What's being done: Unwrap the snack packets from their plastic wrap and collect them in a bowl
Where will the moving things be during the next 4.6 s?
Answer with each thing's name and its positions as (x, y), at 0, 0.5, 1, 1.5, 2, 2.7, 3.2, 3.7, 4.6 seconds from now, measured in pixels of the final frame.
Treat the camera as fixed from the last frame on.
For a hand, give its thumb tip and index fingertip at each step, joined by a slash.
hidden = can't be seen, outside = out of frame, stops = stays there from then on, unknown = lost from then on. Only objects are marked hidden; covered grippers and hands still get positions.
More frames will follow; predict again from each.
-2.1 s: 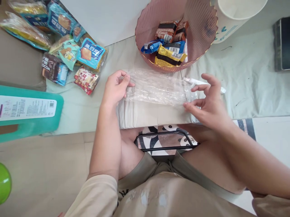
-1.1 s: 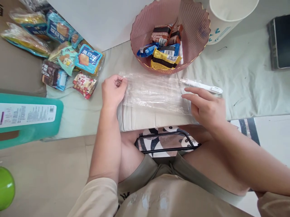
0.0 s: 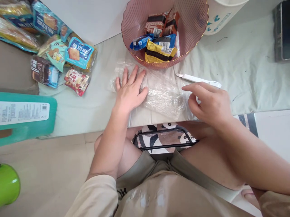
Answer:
clear plastic wrap sheet: (154, 93) (149, 105) (146, 101) (146, 96) (151, 99) (163, 90) (162, 99) (161, 99) (160, 102)
left hand: (143, 90)/(145, 70) (141, 103)/(151, 87) (139, 108)/(147, 96) (151, 124)/(158, 110) (146, 121)/(162, 113) (147, 104)/(147, 94) (148, 111)/(146, 106) (145, 100)/(146, 98) (148, 119)/(148, 103)
right hand: (190, 96)/(180, 90) (175, 125)/(158, 119) (169, 125)/(165, 124) (171, 121)/(167, 122) (170, 124)/(168, 113) (175, 102)/(174, 103) (174, 97)/(175, 96) (175, 102)/(176, 81) (176, 103)/(160, 91)

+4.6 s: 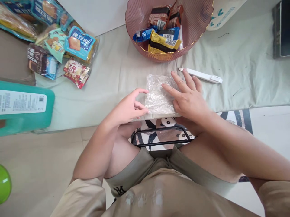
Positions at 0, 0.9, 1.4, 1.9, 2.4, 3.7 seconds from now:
clear plastic wrap sheet: (161, 95) (166, 97) (156, 86) (161, 86) (158, 88) (166, 90)
left hand: (149, 113)/(149, 96) (159, 101)/(163, 85) (149, 99)/(151, 85) (148, 96)/(151, 91) (144, 94)/(142, 74) (162, 93)/(161, 92)
right hand: (177, 98)/(162, 85) (178, 98)/(167, 83) (167, 104)/(163, 104) (174, 95)/(176, 85) (175, 87)/(172, 75) (167, 94)/(171, 94)

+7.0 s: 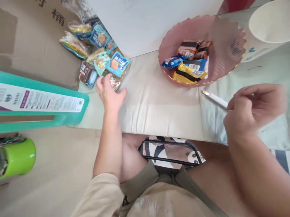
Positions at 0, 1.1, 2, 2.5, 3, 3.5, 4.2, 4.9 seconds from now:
clear plastic wrap sheet: (114, 83) (174, 102) (166, 99) (171, 100) (176, 105) (166, 98) (173, 104) (176, 105)
red snack packets: (114, 83) (172, 101) (164, 98) (168, 101) (173, 107) (176, 109) (177, 108) (179, 106)
white utility knife: (220, 101) (210, 110) (211, 112) (226, 101) (233, 107) stops
left hand: (125, 93)/(116, 78) (178, 114)/(172, 87) (170, 114)/(166, 88) (170, 110)/(169, 94) (175, 114)/(175, 103) (165, 97)/(161, 102) (157, 97)/(149, 92) (151, 97)/(146, 88)
right hand: (230, 99)/(238, 98) (205, 114)/(199, 112) (207, 112)/(205, 115) (222, 100)/(222, 94) (188, 112)/(181, 105) (188, 115)/(183, 97) (208, 109)/(202, 111) (222, 108)/(214, 107)

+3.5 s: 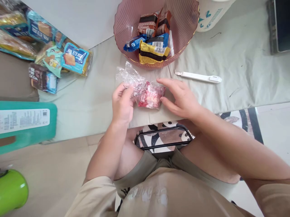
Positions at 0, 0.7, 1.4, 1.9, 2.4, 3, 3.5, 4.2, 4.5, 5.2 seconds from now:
clear plastic wrap sheet: (137, 86) (147, 92) (149, 92) (148, 93) (151, 93) (150, 94) (148, 95) (152, 112) (153, 113) (148, 105)
red snack packets: (150, 96) (152, 95) (154, 92) (155, 92) (153, 91) (152, 93) (150, 93) (149, 101) stops
left hand: (133, 85)/(131, 92) (128, 87)/(117, 84) (123, 89)/(113, 81) (144, 104)/(143, 93) (139, 97)/(140, 98) (136, 95)/(132, 87) (124, 91)/(124, 95) (131, 127)/(134, 126) (135, 111)/(138, 98) (118, 74)/(117, 78)
right hand: (162, 99)/(152, 82) (179, 88)/(174, 92) (187, 83)/(181, 84) (164, 96)/(163, 98) (162, 105)/(159, 94) (168, 92)/(162, 81) (175, 87)/(171, 88) (171, 122)/(169, 123) (173, 116)/(166, 95) (169, 97)/(165, 83)

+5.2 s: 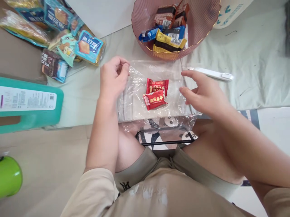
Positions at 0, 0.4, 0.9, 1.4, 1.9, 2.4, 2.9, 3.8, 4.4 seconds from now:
clear plastic wrap sheet: (156, 96) (154, 97) (155, 100) (162, 100) (162, 99) (161, 96) (159, 97) (162, 96) (165, 98)
red snack packets: (156, 94) (156, 94) (155, 96) (186, 69) (191, 12) stops
left hand: (130, 63)/(128, 67) (128, 70)/(129, 59) (145, 80)/(154, 74) (148, 79)/(155, 75) (149, 81)/(155, 76) (151, 80)/(156, 75) (130, 85)/(135, 77) (133, 115)/(138, 95) (133, 98)/(137, 105)
right hand: (180, 89)/(177, 75) (161, 95)/(157, 83) (156, 102)/(154, 82) (180, 73)/(181, 47) (208, 23)/(205, 2) (183, 97)/(170, 86) (198, 104)/(177, 96) (207, 78)/(200, 89) (202, 72)/(195, 84)

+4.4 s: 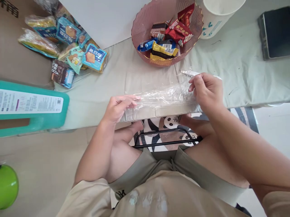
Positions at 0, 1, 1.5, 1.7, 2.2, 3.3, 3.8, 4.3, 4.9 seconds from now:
clear plastic wrap sheet: (162, 98) (159, 93) (160, 94) (160, 93) (159, 89) (161, 100) (165, 112) (164, 97) (161, 86)
left hand: (134, 100)/(137, 106) (129, 89)/(130, 95) (128, 99)/(131, 87) (130, 91)/(131, 90) (127, 81)/(125, 83) (152, 104)/(159, 91) (150, 96)/(150, 82) (140, 80)/(126, 66) (151, 91)/(154, 86)
right hand: (192, 75)/(188, 86) (190, 77)/(187, 86) (192, 79)/(188, 78) (190, 79)/(189, 78) (194, 76)/(196, 69) (172, 96)/(169, 87) (168, 95)/(166, 97) (166, 94)/(168, 87) (169, 85)/(171, 87)

